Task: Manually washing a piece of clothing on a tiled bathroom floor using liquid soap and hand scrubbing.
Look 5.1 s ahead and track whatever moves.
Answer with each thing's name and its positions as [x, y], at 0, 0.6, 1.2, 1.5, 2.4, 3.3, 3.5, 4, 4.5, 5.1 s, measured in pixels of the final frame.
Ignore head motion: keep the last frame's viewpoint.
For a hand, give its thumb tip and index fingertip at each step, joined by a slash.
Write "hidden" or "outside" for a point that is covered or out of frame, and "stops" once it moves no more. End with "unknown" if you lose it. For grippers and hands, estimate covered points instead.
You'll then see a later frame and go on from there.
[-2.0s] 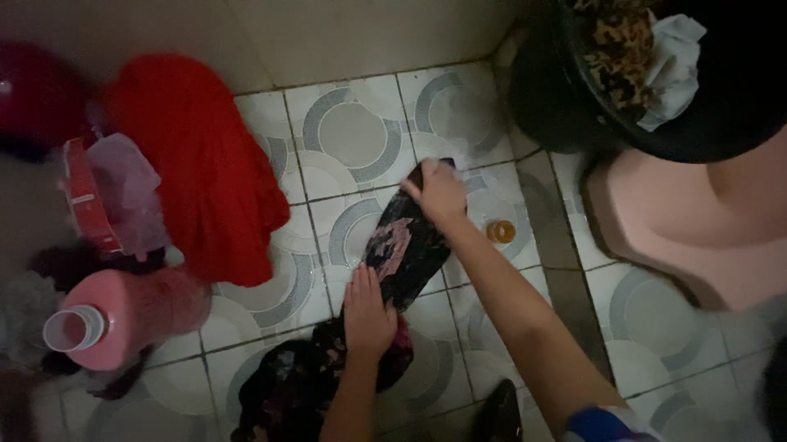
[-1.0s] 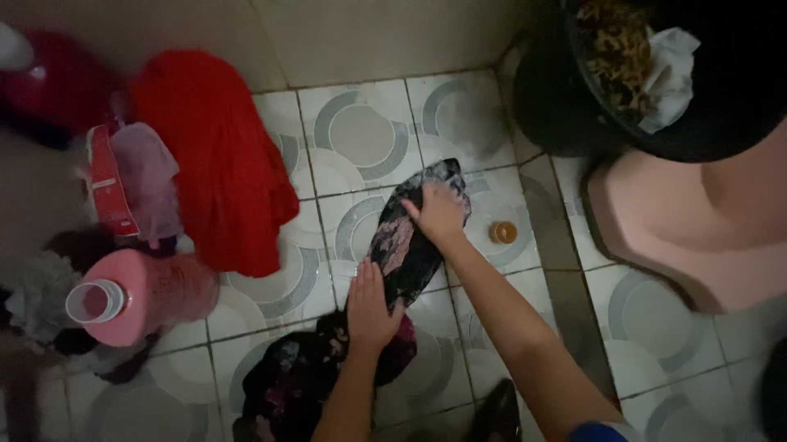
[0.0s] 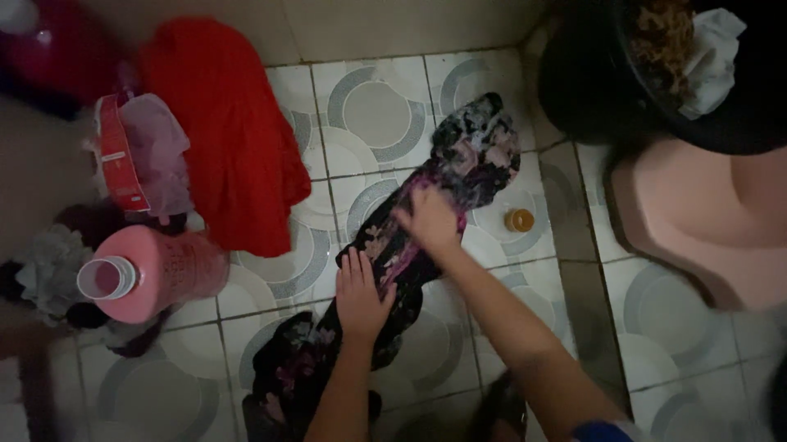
black floral garment: [387, 260] [388, 250] [387, 254] [389, 250] [395, 238] [403, 251] [403, 255] [404, 252] [395, 253] [397, 259]
dark scrub brush: hidden hidden hidden hidden [481, 252] [479, 240] [479, 240] [479, 240] [470, 230] hidden
left hand: [392, 284]/[360, 251] [377, 287]/[355, 257] [384, 287]/[357, 256] [415, 302]/[385, 253] [401, 284]/[391, 247] [397, 259]/[384, 246] [390, 264]/[377, 236] [413, 279]/[394, 239] [378, 293]/[372, 258] [379, 300]/[368, 265]
right hand: [394, 211]/[417, 197] [403, 170]/[426, 163] [397, 198]/[423, 181] [418, 195]/[452, 181] [429, 207]/[461, 205] [419, 174]/[419, 170] [410, 199]/[417, 175] [408, 212]/[418, 181] [450, 232]/[475, 223] [397, 217]/[405, 186]

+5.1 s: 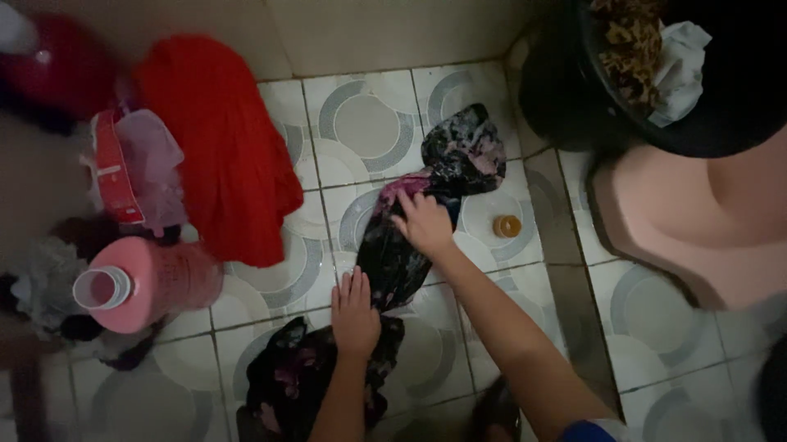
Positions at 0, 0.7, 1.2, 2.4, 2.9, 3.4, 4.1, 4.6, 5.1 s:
left hand: [373, 307]/[362, 272] [376, 306]/[368, 272] [375, 305]/[368, 271] [375, 304]/[370, 270] [383, 300]/[374, 266] [379, 313]/[380, 293] [375, 306]/[377, 270] [392, 311]/[382, 269] [392, 305]/[384, 266]
right hand: [390, 224]/[397, 193] [382, 184]/[407, 180] [380, 169]/[406, 160] [378, 189]/[403, 177] [416, 181]/[439, 171] [422, 217]/[438, 207] [404, 169]/[427, 150] [394, 191]/[419, 179] [418, 188]/[443, 176]

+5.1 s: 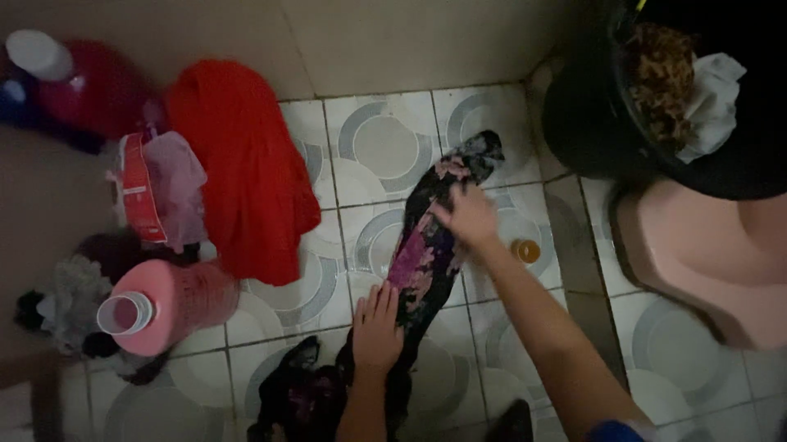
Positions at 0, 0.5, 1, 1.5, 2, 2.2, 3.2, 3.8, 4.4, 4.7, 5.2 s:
black floral garment: [412, 285] [409, 286] [409, 288] [407, 282] [407, 291] [408, 298] [406, 291] [404, 269] [403, 259] [405, 271] [417, 253]
left hand: [399, 330]/[392, 289] [394, 329]/[387, 291] [397, 335]/[387, 293] [396, 333]/[389, 306] [387, 338]/[390, 302] [400, 342]/[388, 304] [414, 329]/[378, 294] [395, 333]/[373, 294] [388, 328]/[372, 296] [410, 327]/[375, 291] [408, 323]/[386, 286]
right hand: [428, 211]/[453, 199] [412, 211]/[437, 192] [389, 239]/[409, 218] [403, 303]/[415, 272] [418, 227]/[445, 218] [419, 252]/[444, 244] [411, 229]/[434, 215] [375, 268]/[396, 252] [361, 296]/[378, 271] [392, 232]/[417, 212] [382, 296]/[395, 266]

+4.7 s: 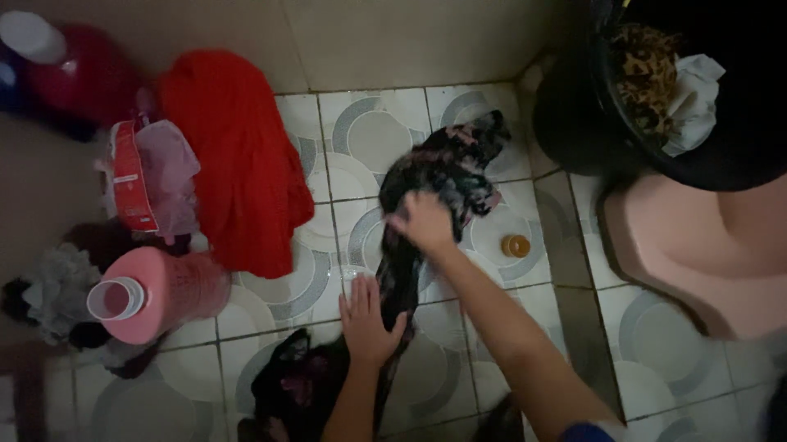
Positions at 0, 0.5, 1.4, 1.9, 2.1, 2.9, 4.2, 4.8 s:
black floral garment: [400, 258] [411, 240] [409, 232] [414, 218] [411, 221] [416, 210] [413, 211] [420, 209]
left hand: [403, 312]/[369, 276] [401, 309]/[380, 272] [406, 309]/[369, 272] [397, 300]/[353, 266] [387, 309]/[354, 270] [379, 317]/[335, 286] [382, 289]/[358, 260] [395, 298]/[386, 286]
right hand: [387, 219]/[412, 200] [375, 282]/[389, 252] [374, 283]/[392, 258] [376, 234]/[397, 216] [373, 281]/[387, 251] [365, 206]/[391, 188] [392, 241]/[418, 229] [471, 271]/[496, 279]

